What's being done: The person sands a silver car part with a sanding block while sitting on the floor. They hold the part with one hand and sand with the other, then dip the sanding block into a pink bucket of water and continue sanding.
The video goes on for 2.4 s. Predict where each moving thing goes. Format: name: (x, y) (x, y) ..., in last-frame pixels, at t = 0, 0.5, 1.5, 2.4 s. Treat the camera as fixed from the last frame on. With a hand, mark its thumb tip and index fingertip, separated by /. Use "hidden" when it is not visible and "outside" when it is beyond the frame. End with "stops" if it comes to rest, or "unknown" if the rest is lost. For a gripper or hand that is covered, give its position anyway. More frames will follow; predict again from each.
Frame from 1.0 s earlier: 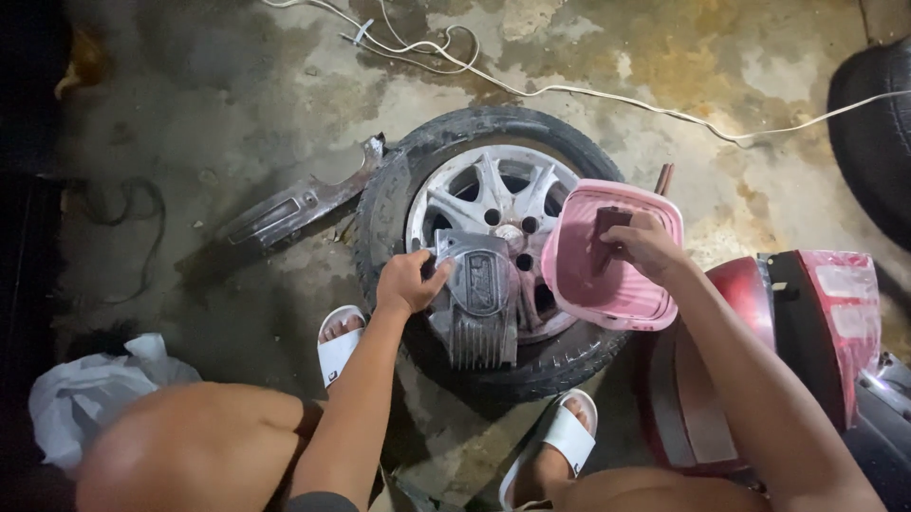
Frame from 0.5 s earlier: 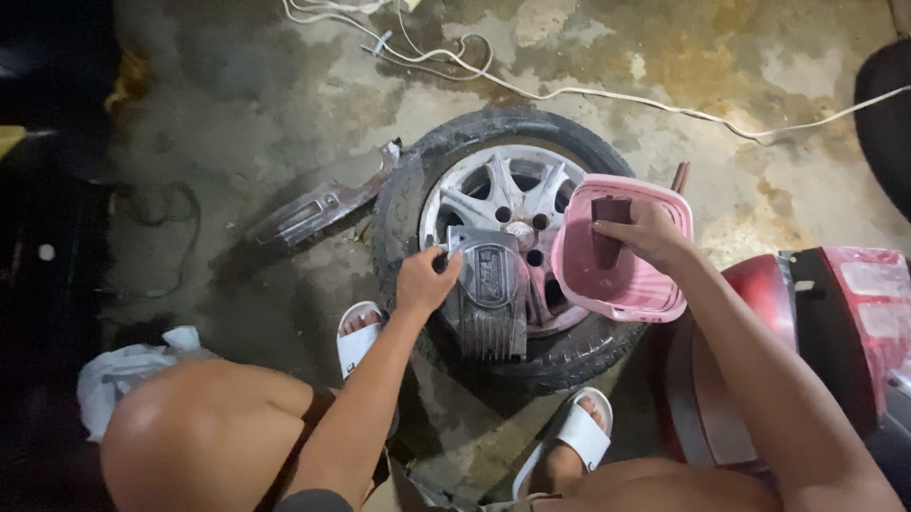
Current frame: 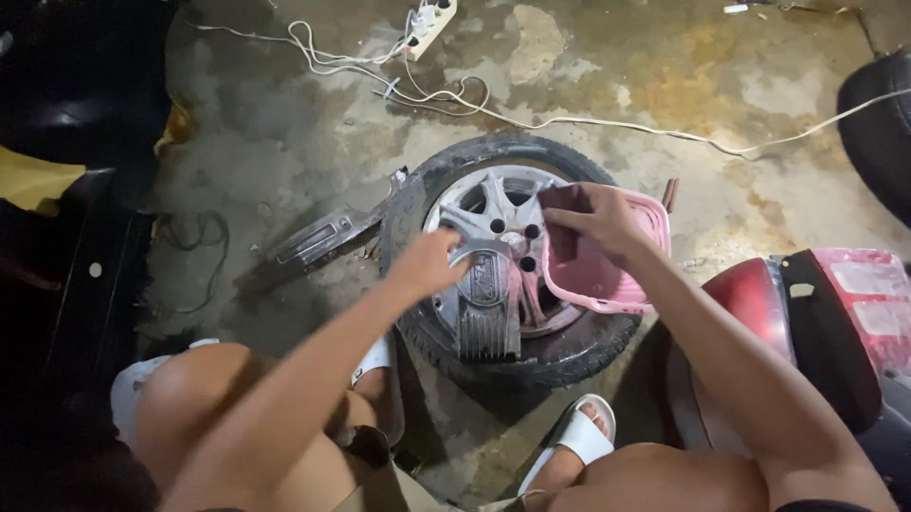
dark brown sandpaper: (564, 208) (552, 171) (534, 169) (538, 171)
left hand: (475, 270)/(460, 264) (536, 211)/(532, 192) (516, 169)/(522, 169) (523, 187)/(532, 167)
right hand: (546, 220)/(558, 210) (546, 158)/(555, 164) (539, 166)/(545, 161) (553, 177)/(558, 161)

